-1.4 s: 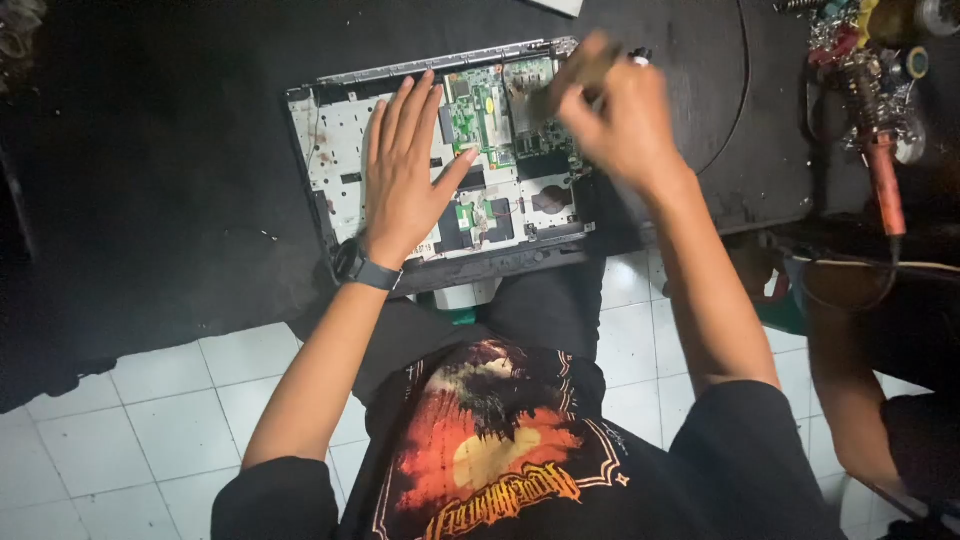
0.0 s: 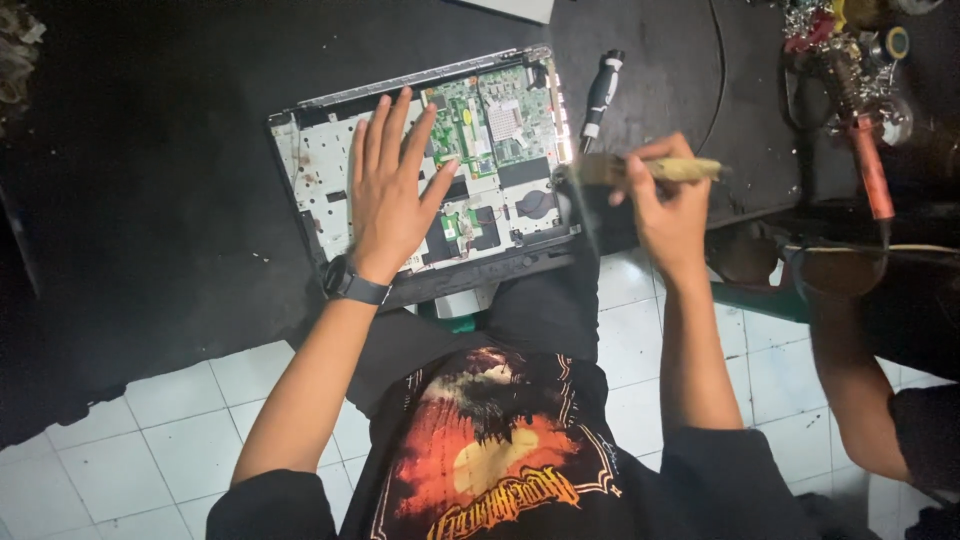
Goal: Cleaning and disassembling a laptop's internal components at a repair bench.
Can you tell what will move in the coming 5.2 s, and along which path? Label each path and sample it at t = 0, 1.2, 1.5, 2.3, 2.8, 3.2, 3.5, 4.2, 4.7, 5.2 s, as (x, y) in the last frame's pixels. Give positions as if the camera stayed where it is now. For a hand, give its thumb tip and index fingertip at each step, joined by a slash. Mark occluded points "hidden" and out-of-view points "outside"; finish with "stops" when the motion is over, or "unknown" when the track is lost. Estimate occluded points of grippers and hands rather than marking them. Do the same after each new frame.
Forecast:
wooden-handled paintbrush: (638, 171) (667, 108) (666, 110) stops
black and white screwdriver: (600, 96) (585, 95) (546, 161) (574, 337) (543, 340) (546, 333) (556, 331) (570, 330) (635, 121) (587, 100)
thin antenna wires: (295, 147) (295, 147) (295, 147) (295, 147) (295, 147) (298, 149) (300, 150) (304, 152) (306, 180) (369, 187)
left hand: (456, 160)/(434, 105) (451, 163)/(440, 115) (452, 167)/(432, 115) (449, 164)/(442, 122) (397, 152)/(398, 117) (313, 149)/(312, 121) (292, 81)/(282, 81) (308, 165)/(296, 165) (315, 254)/(316, 228) (395, 275)/(410, 256)
right hand: (630, 156)/(634, 164) (582, 111)/(606, 76) (592, 141)/(625, 78) (559, 320)/(541, 307) (541, 315)/(529, 306) (540, 312)/(528, 303) (541, 309)/(526, 303) (551, 311)/(534, 299) (607, 137)/(627, 83) (568, 120)/(583, 78)

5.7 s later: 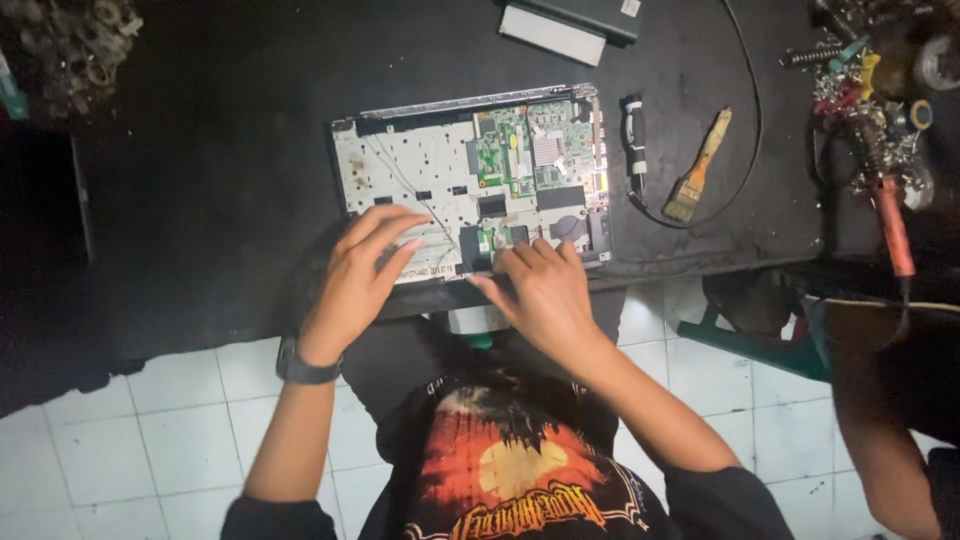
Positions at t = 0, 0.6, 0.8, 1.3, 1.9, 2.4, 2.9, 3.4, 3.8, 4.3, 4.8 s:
thin antenna wires: (408, 186) (403, 184) (407, 181) (423, 200) (419, 179) (453, 178) (470, 172) (473, 172) (472, 172) (469, 179) (469, 182)
left hand: (415, 243)/(431, 222) (442, 235)/(442, 235) (443, 231)/(438, 232) (406, 192)/(420, 186) (407, 160)/(404, 164) (417, 161)/(417, 167) (430, 173)/(428, 175) stops
right hand: (479, 281)/(503, 274) (487, 276)/(492, 266) (470, 262)/(478, 250) (463, 262)/(473, 252) (448, 233)/(432, 223) (623, 236)/(629, 220) (696, 146)/(720, 118) (651, 150)/(651, 138) (643, 158)/(642, 151) (581, 172)/(580, 165) (555, 194)/(554, 188)

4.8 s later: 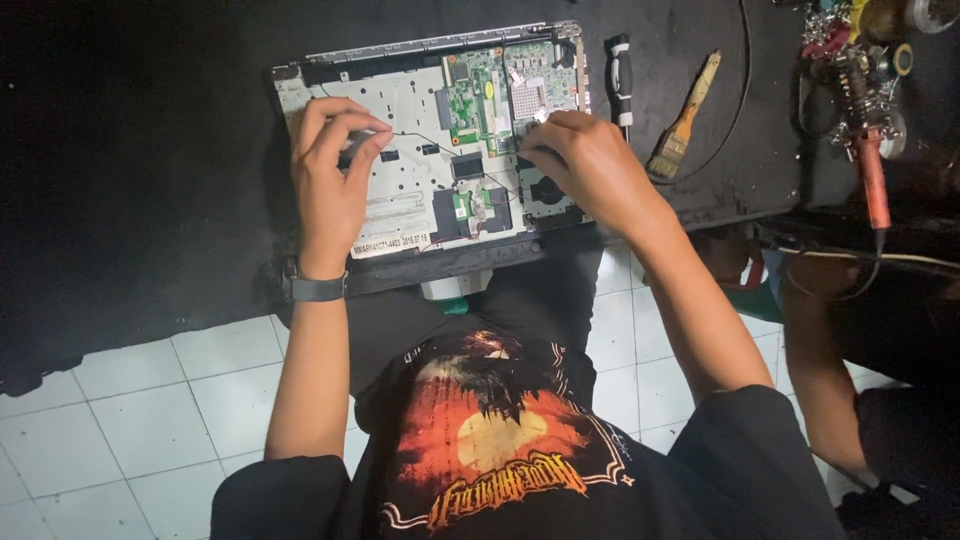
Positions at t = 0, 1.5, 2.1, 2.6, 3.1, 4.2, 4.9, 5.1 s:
right hand: (528, 155)/(527, 147) (529, 148)/(523, 156) (522, 151)/(525, 160) (529, 151)/(526, 153) (524, 148)/(521, 151) (528, 142)/(527, 152) (570, 122)/(576, 123) (550, 128)/(556, 140)

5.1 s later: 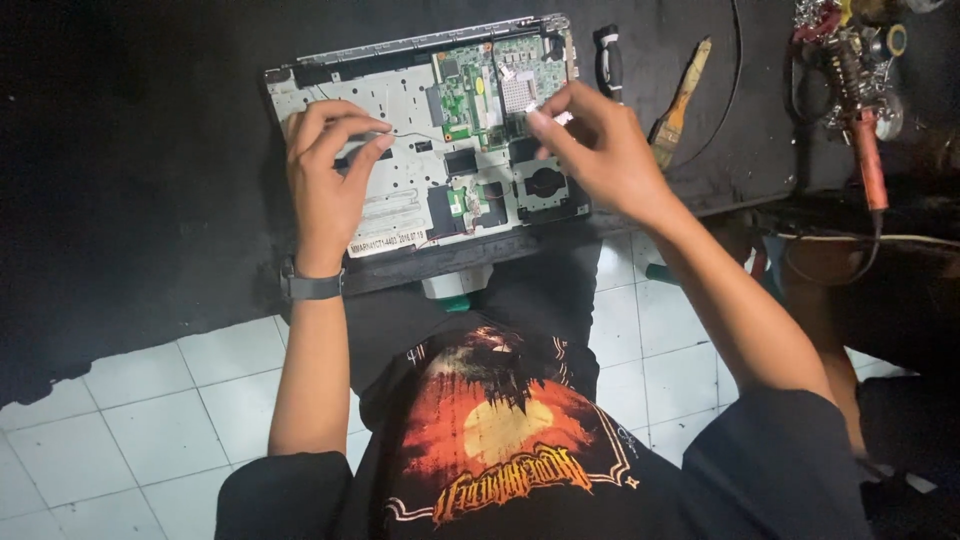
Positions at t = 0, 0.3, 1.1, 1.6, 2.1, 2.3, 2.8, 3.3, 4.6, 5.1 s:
thin antenna wires: (425, 137) (428, 98) (392, 103) (396, 104) (389, 111) (388, 102) (393, 91) (395, 83) (382, 80) (407, 77)
left hand: (387, 132)/(387, 129) (389, 126)/(394, 107) (509, 83)/(503, 79) (503, 82)/(491, 88) (504, 74)/(508, 58) (515, 74)/(517, 68) (515, 72)/(513, 74) (510, 75)/(513, 70) (508, 71)/(504, 68) (401, 195)/(392, 137)
right hand: (534, 118)/(541, 130) (546, 99)/(548, 66) (524, 65)/(541, 56) (524, 100)/(528, 103) (541, 80)/(551, 72) (551, 74)/(552, 69) (542, 84)/(551, 90) (547, 99)/(550, 88) (550, 94)/(553, 91) (647, 163)/(640, 159)

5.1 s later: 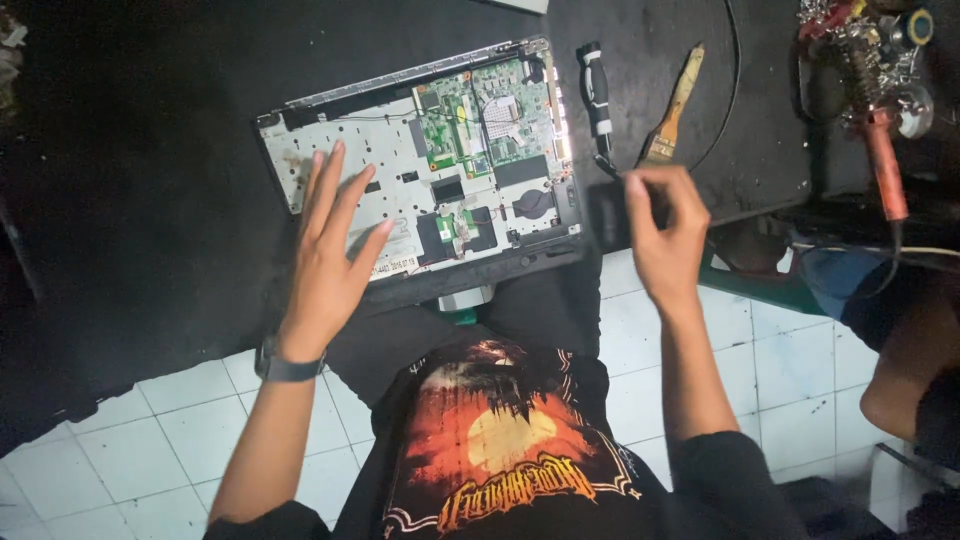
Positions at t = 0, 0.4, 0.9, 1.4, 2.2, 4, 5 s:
left hand: (388, 221)/(375, 167) (419, 234)/(395, 179) (405, 215)/(388, 164) (412, 218)/(394, 171) (407, 211)/(391, 173) (404, 206)/(391, 178) (506, 212)/(494, 195)
right hand: (634, 179)/(627, 174) (651, 179)/(645, 175) (583, 208)/(588, 193) (536, 242)/(533, 198) (654, 184)/(646, 173) unknown

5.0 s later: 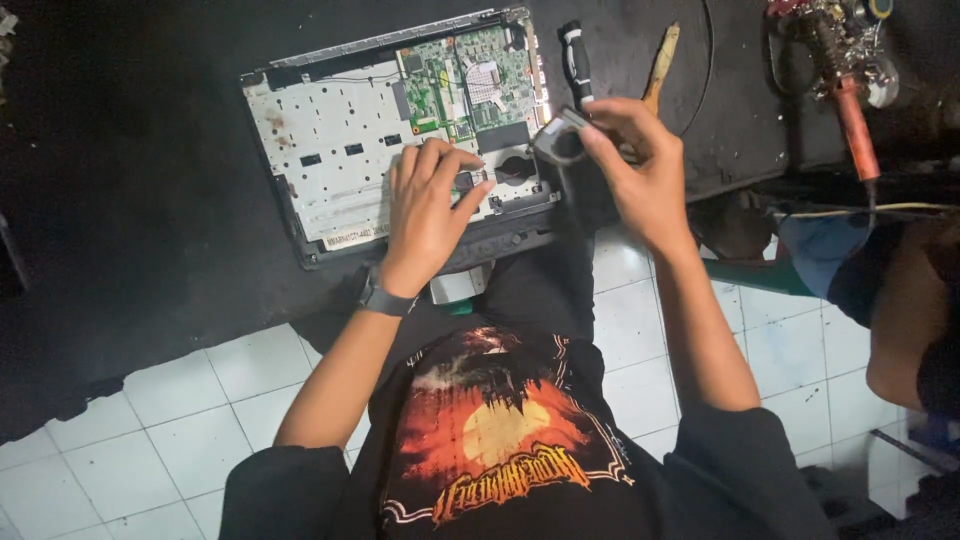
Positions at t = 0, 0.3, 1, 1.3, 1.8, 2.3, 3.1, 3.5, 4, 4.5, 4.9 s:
small laptop cooling fan: (562, 139) (517, 151) (510, 166) (506, 167) (509, 174) (509, 170) (507, 169) (509, 170) stops
left hand: (490, 182)/(477, 166) (508, 210)/(507, 200) (530, 258)/(521, 210) (535, 252)/(519, 202) (540, 251)/(533, 208) (536, 254)/(528, 208) (492, 251)/(489, 214) (495, 217)/(485, 167) (491, 209)/(487, 167) (521, 160)/(519, 128) (523, 163)/(524, 136)
right hand: (583, 130)/(583, 108) (532, 134)/(524, 118) (510, 166)/(507, 142) (504, 162)/(504, 140) (509, 162)/(506, 143) (506, 160)/(507, 143) (500, 158)/(502, 144) (502, 155)/(499, 141) (541, 126)/(543, 118) (538, 137)/(539, 140) (540, 135)/(539, 137)

